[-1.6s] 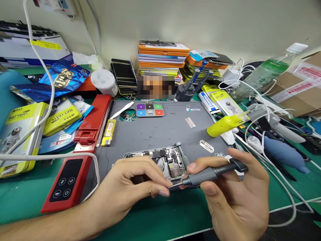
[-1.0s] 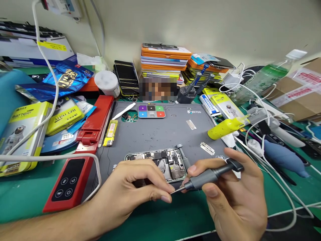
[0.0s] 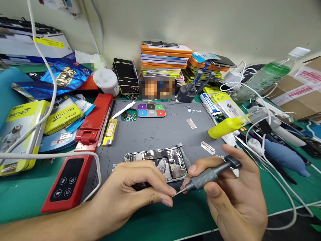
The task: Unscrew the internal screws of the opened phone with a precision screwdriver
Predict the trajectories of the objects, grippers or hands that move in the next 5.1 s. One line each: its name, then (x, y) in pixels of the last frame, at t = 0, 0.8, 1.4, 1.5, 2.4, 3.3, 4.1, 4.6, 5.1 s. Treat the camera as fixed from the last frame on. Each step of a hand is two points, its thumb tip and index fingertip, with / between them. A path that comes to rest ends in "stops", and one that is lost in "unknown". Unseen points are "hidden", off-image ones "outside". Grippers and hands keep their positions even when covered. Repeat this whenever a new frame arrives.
gray precision screwdriver: (207, 177) (234, 164) (199, 157) (199, 156) (194, 158) (191, 161) (191, 161) (223, 180) (212, 184)
left hand: (176, 199)/(180, 200) (175, 202)/(183, 209) (177, 230)/(178, 230) (176, 223)/(176, 224) (175, 215)/(170, 215) (172, 183)/(164, 199) (169, 175)/(161, 197) (172, 183)/(175, 195) (173, 185)/(179, 195)
right hand: (209, 175)/(224, 147) (234, 164)/(277, 142) (187, 164)/(210, 146) (187, 163)/(209, 144) (200, 165)/(218, 153) (207, 171)/(211, 159) (189, 166)/(210, 154) (211, 174)/(276, 151) (205, 178)/(237, 149)

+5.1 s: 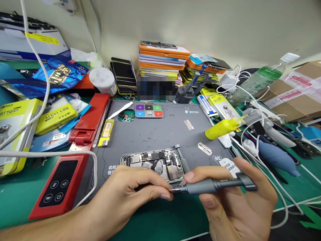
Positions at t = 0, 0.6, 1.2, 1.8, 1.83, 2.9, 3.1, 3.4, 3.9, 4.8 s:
gray precision screwdriver: (210, 186) (206, 180) (205, 177) (202, 175) (203, 175) (199, 175) (199, 175) (199, 175) (198, 176) (214, 169)
left hand: (170, 187)/(177, 197) (170, 189)/(177, 197) (168, 188)/(177, 198) (169, 192)/(181, 200) (169, 193)/(181, 200) (171, 200)/(182, 207) (172, 200)/(182, 205) (173, 202)/(183, 205) (173, 204)/(184, 209) (171, 198)/(175, 216)
right hand: (203, 180)/(235, 151) (204, 177)/(230, 148) (207, 175)/(231, 149) (208, 173)/(220, 145) (208, 173)/(220, 144) (206, 170)/(211, 143) (205, 171)/(211, 143) (205, 171)/(211, 144) (204, 173)/(211, 145) (224, 167)/(238, 139)

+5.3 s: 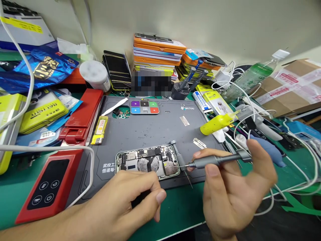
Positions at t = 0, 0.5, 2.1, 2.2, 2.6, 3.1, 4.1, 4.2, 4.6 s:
gray precision screwdriver: (210, 161) (189, 161) hidden hidden (186, 163) (186, 161) (201, 173) (202, 173) (203, 175)
left hand: (163, 189)/(159, 218) (160, 179)/(153, 213) (162, 183)/(152, 215) (162, 182)/(153, 214) (161, 181)/(151, 215) (157, 170)/(151, 192) (167, 188)/(175, 193) (166, 188)/(176, 192) (164, 188)/(175, 190)
right hand: (209, 162)/(248, 137) (181, 167)/(206, 151) unknown

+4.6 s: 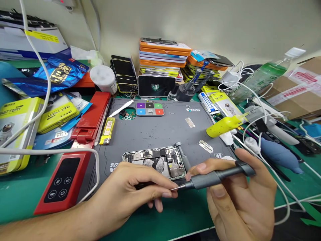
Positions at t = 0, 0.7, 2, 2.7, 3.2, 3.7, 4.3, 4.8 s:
gray precision screwdriver: (210, 179) (208, 178) hidden (190, 172) (189, 168) (190, 167) stops
left hand: (170, 190)/(181, 193) (175, 198)/(183, 202) (176, 226)/(176, 228) (176, 228)/(175, 228) (182, 238)/(179, 223) unknown
right hand: (216, 176)/(239, 150) (216, 173)/(228, 144) unknown

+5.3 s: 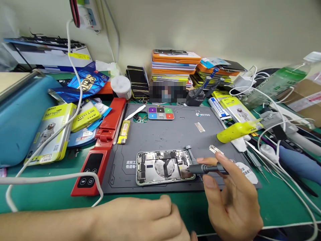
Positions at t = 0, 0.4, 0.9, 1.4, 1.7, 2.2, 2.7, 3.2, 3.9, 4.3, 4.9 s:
gray precision screwdriver: (203, 169) (202, 169) (202, 169) (203, 168) (203, 169) (257, 169) (205, 152) stops
gray precision screwdriver: (194, 160) (194, 160) (194, 160) (194, 160) (194, 160) (194, 160) (194, 160) (202, 168) (225, 163) (234, 165) (232, 169)
opened phone: (165, 167) (165, 167) (165, 167) (165, 167) (165, 167) (165, 167) (165, 167) (165, 167) (168, 167) (175, 166) (180, 167)
left hand: (181, 236)/(189, 228) (180, 215)/(188, 206) (178, 230)/(187, 219) (184, 227)/(186, 214) (183, 227)/(185, 215) (180, 220)/(191, 215) (180, 220)/(191, 218) (179, 221)/(190, 220) (161, 178)/(172, 151) (162, 176)/(175, 150) (164, 182)/(163, 150)
right hand: (203, 176)/(224, 159) (200, 175)/(221, 158) (202, 176)/(222, 155) (203, 175)/(224, 161) (202, 174)/(225, 159) (261, 169)/outside (200, 155)/(196, 155) (202, 160)/(202, 163) (226, 164)/(226, 157) (227, 163)/(233, 152) (236, 170)/(262, 155)

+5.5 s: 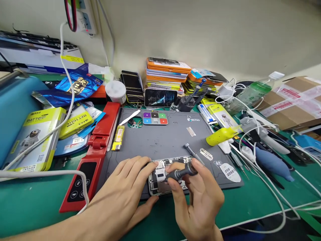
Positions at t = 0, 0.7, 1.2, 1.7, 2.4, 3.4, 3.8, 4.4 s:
gray precision screwdriver: (177, 174) (162, 179) (162, 183) (170, 189) (172, 179) (168, 179) (172, 180) (174, 172)
left hand: (156, 189)/(157, 166) (146, 184)/(152, 172) (145, 183)/(156, 173) (142, 180)/(151, 180) (142, 180)/(154, 178) (135, 180)/(152, 180) (146, 181)/(154, 180) (153, 203)/(159, 201)
right hand: (171, 179)/(191, 161) (160, 182)/(163, 167) (167, 192)/(170, 171) (169, 191)/(184, 182) (171, 182)/(185, 164) (167, 185)/(178, 162) (170, 184)/(183, 163) (171, 175)/(187, 159)

